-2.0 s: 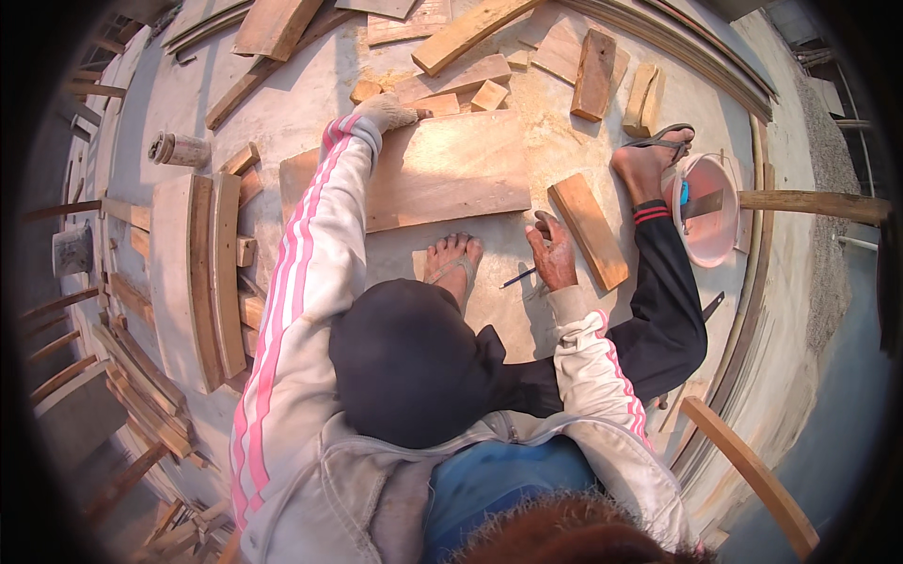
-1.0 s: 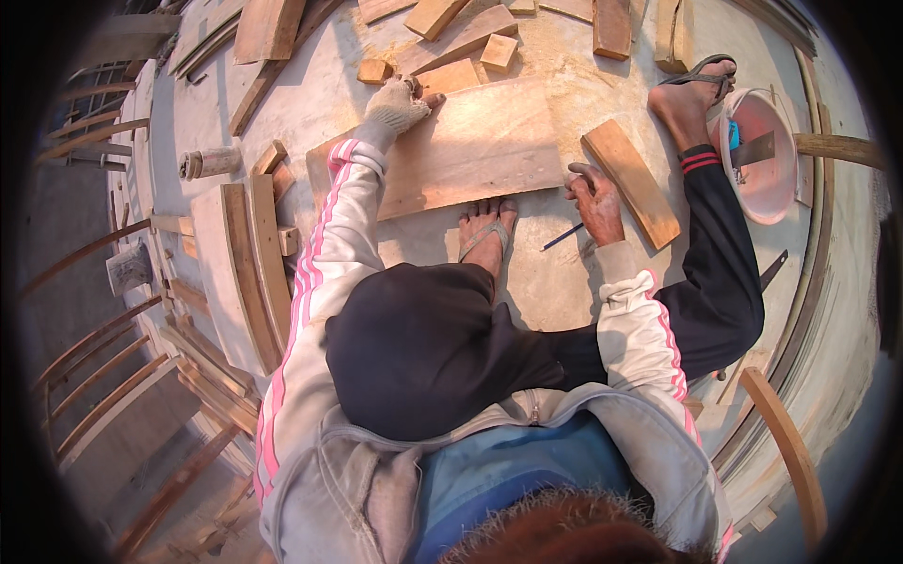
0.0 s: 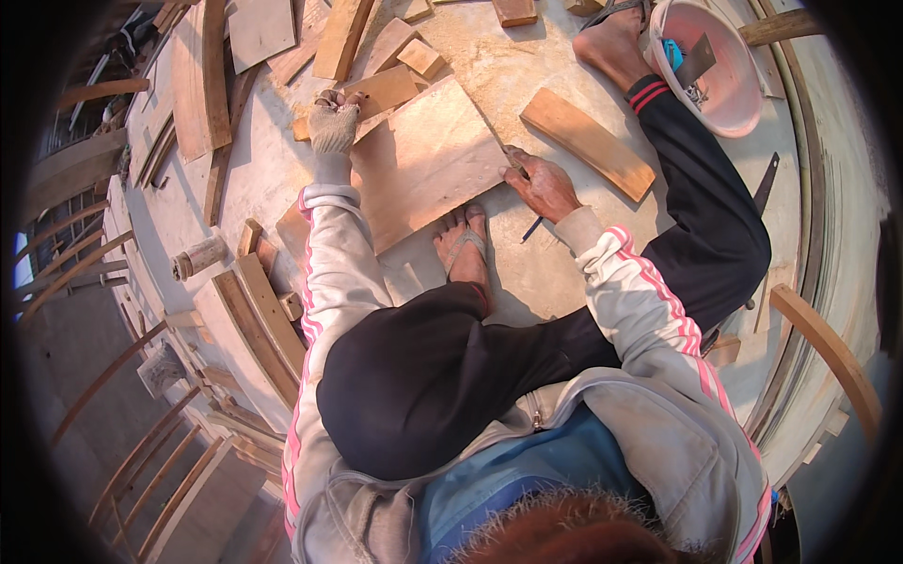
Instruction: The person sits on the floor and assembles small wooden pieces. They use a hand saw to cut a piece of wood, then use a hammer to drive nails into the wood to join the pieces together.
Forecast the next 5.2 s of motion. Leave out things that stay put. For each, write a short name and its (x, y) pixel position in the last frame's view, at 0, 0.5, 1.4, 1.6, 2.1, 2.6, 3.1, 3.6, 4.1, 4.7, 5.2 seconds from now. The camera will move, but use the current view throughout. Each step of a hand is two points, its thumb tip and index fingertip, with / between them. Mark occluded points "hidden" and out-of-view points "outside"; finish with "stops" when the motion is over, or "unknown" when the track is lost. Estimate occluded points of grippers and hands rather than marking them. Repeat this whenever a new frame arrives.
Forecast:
curved wooden frame with plywood panel: (412, 162) (412, 162) (390, 192) (392, 194) (407, 182) (407, 213) (386, 198) (379, 193) (370, 195) stops
short rectangular wooden block: (378, 93) (468, 177) (513, 133) (499, 113) (501, 119) (515, 161) (533, 117) (488, 111) (449, 119) (438, 123) (433, 121)
left hand: (357, 97)/(340, 108) (439, 145)/(432, 147) (456, 101)/(436, 81) (464, 99)/(439, 82) (441, 117)/(424, 100) (372, 256)/(357, 203) (369, 257)/(335, 220) (416, 234)/(384, 222) (441, 114)/(446, 124) (448, 111)/(441, 107) (438, 115)/(437, 108)
right hand: (504, 173)/(509, 152) (466, 212)/(481, 146) (530, 119)/(525, 120) (508, 105)/(512, 103) (514, 114)/(519, 102) (526, 152)/(521, 128) (549, 111)/(540, 93) (513, 103)/(503, 96) (464, 110)/(468, 96) (454, 116)/(458, 101) (453, 130)/(463, 111)

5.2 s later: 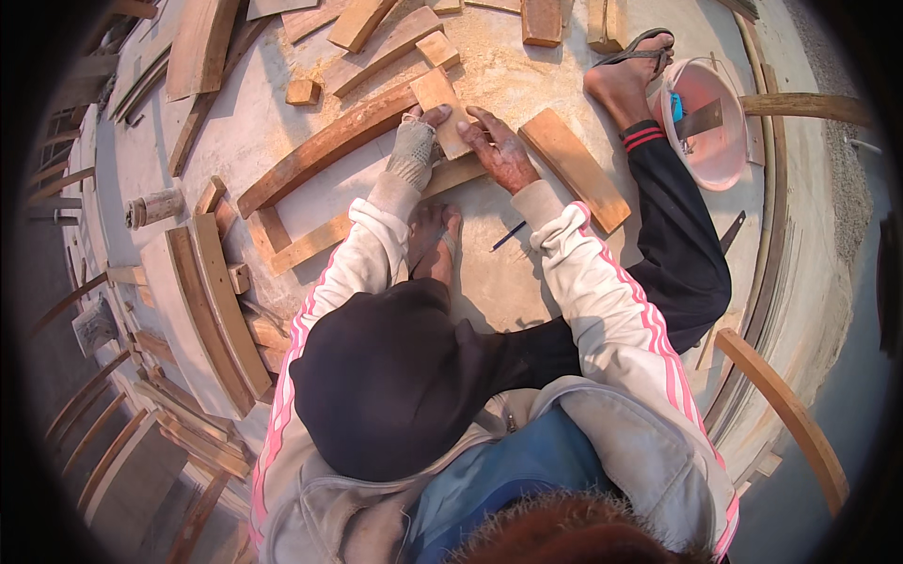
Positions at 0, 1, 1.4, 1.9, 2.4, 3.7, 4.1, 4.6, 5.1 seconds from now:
dark blue pencil: (508, 235) (508, 235) (508, 235) (512, 234) (543, 160) (513, 123) (489, 136) stops
slightly curved wooden plank: (576, 169) (576, 169) (576, 169) (576, 169) (556, 145) (494, 44) stops
right hand: (457, 127)/(467, 112) (453, 142)/(465, 126) (455, 143)/(465, 125) (529, 219)/(524, 210) (565, 169)/(569, 162) (531, 131)/(516, 126) (499, 135)/(490, 134) (500, 128)/(494, 128) (502, 129)/(496, 128)

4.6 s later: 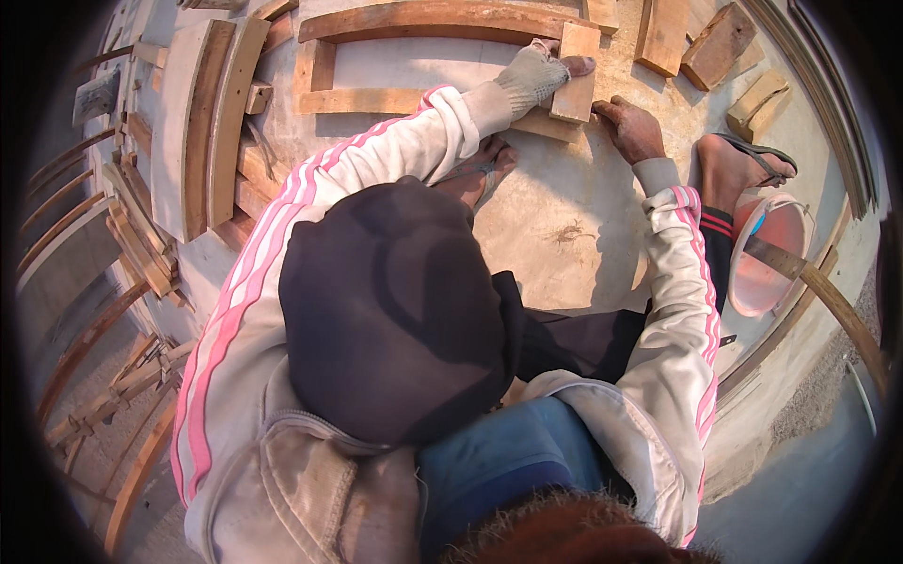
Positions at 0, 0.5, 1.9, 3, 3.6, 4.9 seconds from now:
short rectangular wooden block: (576, 73) (579, 73) (544, 132) outside outside (447, 8)
dark blue pencil: (594, 111) (596, 111) (634, 199) stops
hand saw with orange handle: (727, 340) (727, 340) (727, 340) (641, 391) (753, 494) (506, 118)
left hand: (595, 66)/(570, 55) (598, 66)/(571, 53) (511, 169)/(547, 84) (398, 15)/outside (452, 8)/outside outside
right hand: (603, 115)/(597, 111) (604, 117)/(598, 111) (547, 177)/(591, 131) (596, 366)/(615, 366) (636, 522)/(665, 522) (499, 255)/(540, 203)

